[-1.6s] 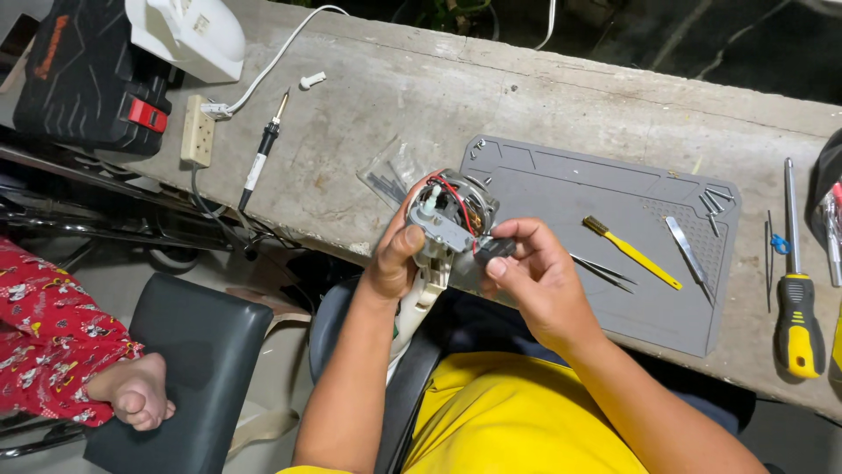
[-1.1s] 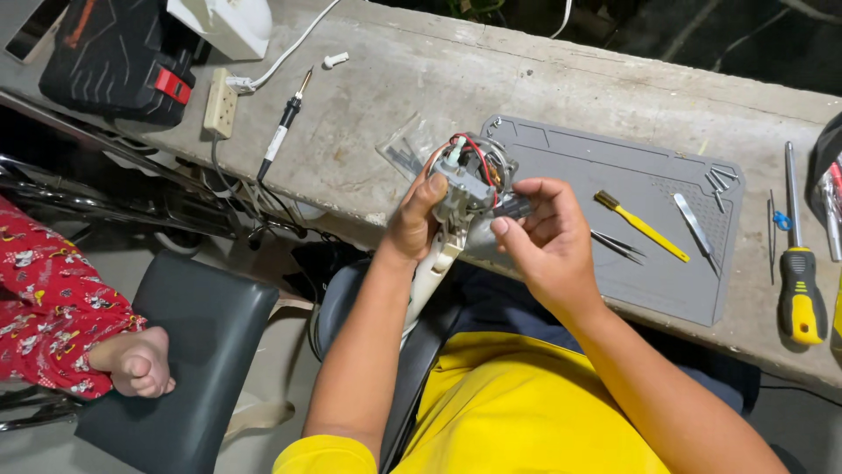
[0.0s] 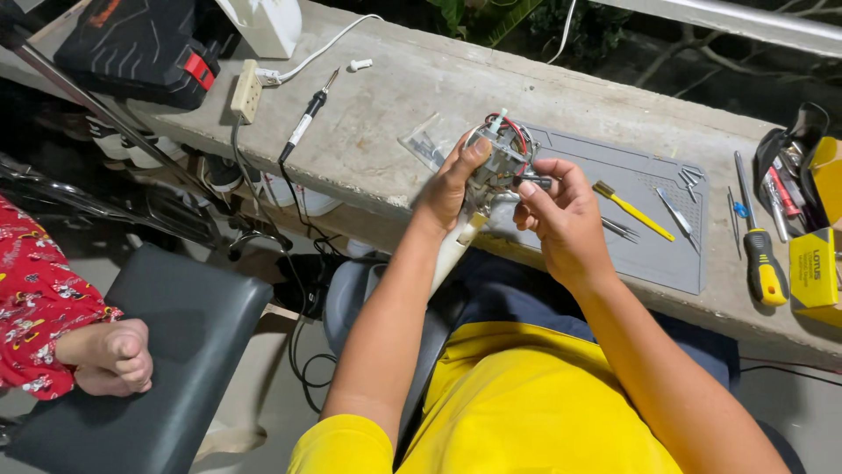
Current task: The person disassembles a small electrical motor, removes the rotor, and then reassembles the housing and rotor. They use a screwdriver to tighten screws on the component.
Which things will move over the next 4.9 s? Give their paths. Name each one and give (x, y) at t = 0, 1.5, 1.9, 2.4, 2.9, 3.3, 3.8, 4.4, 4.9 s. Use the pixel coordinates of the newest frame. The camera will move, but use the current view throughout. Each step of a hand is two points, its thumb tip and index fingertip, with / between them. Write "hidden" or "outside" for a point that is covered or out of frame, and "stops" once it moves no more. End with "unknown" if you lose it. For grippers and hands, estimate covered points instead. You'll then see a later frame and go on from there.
metal fan motor on white stand: (497, 157) (507, 161) (509, 163) (503, 154) (527, 162) (532, 165) (533, 167) (536, 162) (521, 162)
black capacitor with wires: (537, 183) (570, 160) (575, 111) (509, 163) (580, 224) (597, 217) (588, 232) hidden hidden
left hand: (484, 145)/(494, 126) (513, 160)/(497, 129) (518, 165)/(493, 129) (542, 179)/(505, 134) (560, 198)/(506, 134) (560, 205)/(510, 135) (560, 207)/(514, 136) (568, 204)/(510, 135) (533, 169)/(499, 127)
right hand: (526, 185)/(538, 164) (559, 168)/(581, 135) (559, 122)/(580, 84) (500, 170)/(502, 137) (569, 233)/(570, 200) (564, 201)/(569, 190) (567, 210)/(564, 211) (550, 214)/(547, 220) (538, 208)/(536, 212)

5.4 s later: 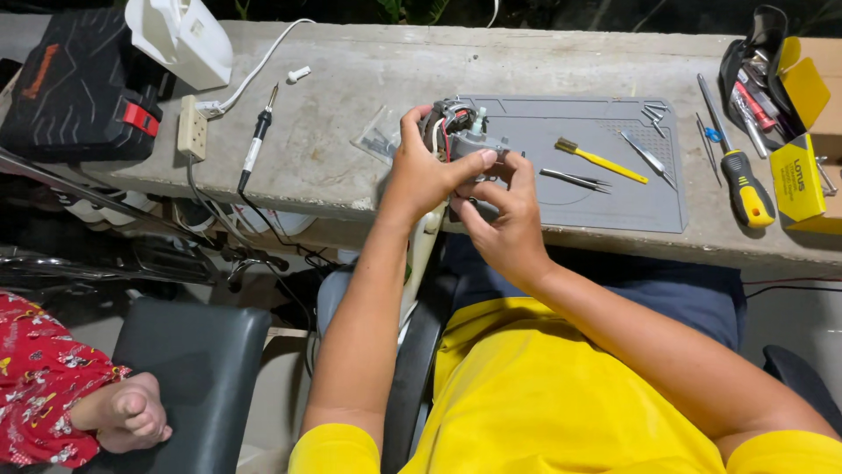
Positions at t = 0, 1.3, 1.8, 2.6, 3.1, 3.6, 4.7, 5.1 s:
black capacitor with wires: (484, 207) (486, 168) (494, 153) (490, 158) (489, 157) (486, 154) stops
left hand: (490, 161)/(428, 112) (466, 143)/(431, 106) stops
right hand: (460, 197)/(461, 192) (474, 179)/(488, 159) (489, 165)/(494, 153) (493, 165)/(495, 138) (486, 167)/(496, 141) (484, 163)/(496, 139) (487, 162)/(496, 141) (488, 156)/(496, 137)

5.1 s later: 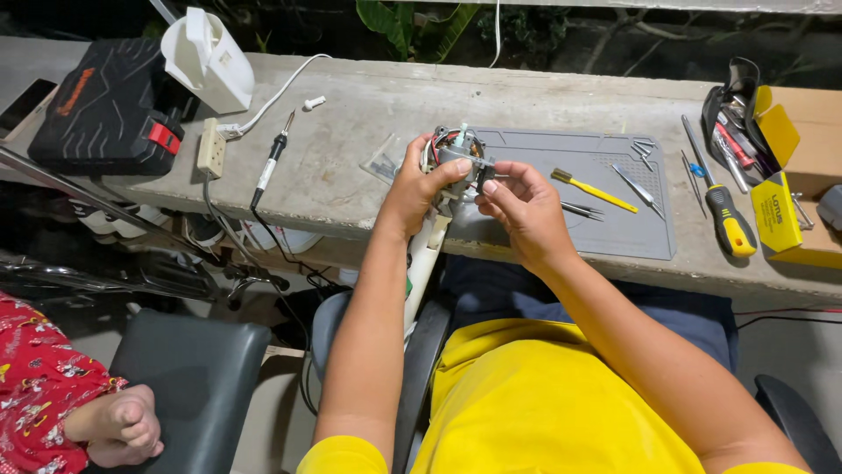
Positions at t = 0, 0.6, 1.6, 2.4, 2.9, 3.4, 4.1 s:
black capacitor with wires: (485, 178) (478, 200) hidden (464, 207) stops
yellow and black screwdriver: (721, 203) (721, 203) (721, 203) (774, 195) (608, 240) (589, 233) (567, 245)
right hand: (487, 184)/(494, 167) (481, 209)/(488, 183) (617, 198)/(613, 191) (775, 223)/(786, 194) (648, 278)/(681, 253) (624, 264)/(651, 239) (560, 267)/(617, 260)

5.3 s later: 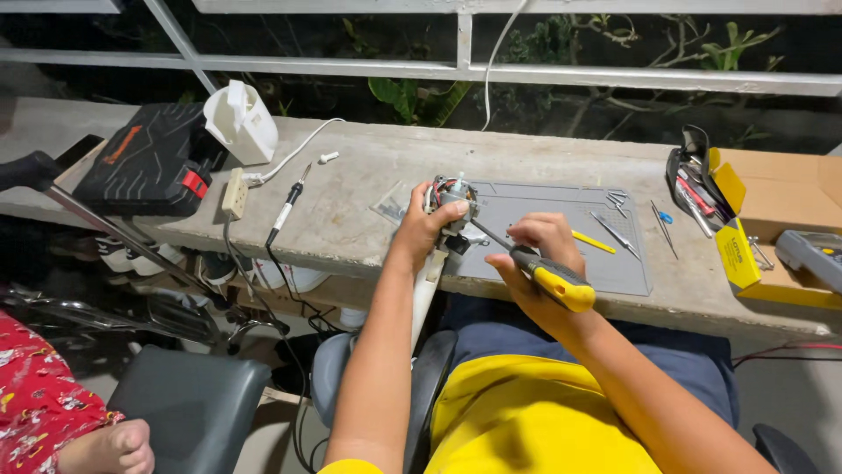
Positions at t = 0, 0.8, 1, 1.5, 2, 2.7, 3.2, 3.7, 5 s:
yellow and black screwdriver: (531, 262) (528, 256) (532, 254) (530, 256) (533, 251) (537, 259) (534, 262) (534, 247) (568, 258)
right hand: (490, 254)/(515, 231) (487, 235)/(499, 237) (489, 236)/(499, 237) (484, 239)/(496, 236) (487, 236)/(499, 227) (491, 236)/(504, 233) (486, 239)/(497, 234) (495, 232)/(497, 230) (515, 238)/(526, 228)

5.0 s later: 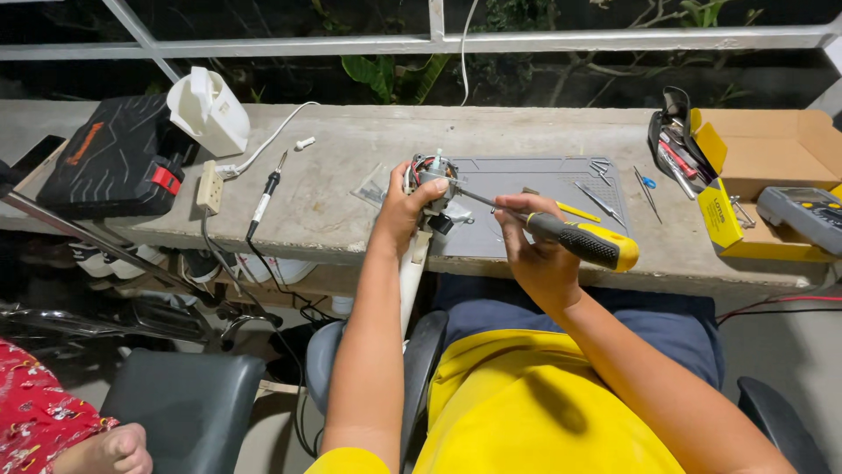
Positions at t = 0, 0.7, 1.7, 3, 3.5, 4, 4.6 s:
yellow and black screwdriver: (554, 229) (565, 278) (591, 265) (688, 267) (639, 193) (564, 181) (604, 181)
right hand: (500, 213)/(510, 202) (523, 256)/(522, 257) (547, 249)/(543, 249) (656, 241)/(651, 238) (592, 200)/(590, 204) (520, 212)/(519, 215) (533, 208)/(530, 212)

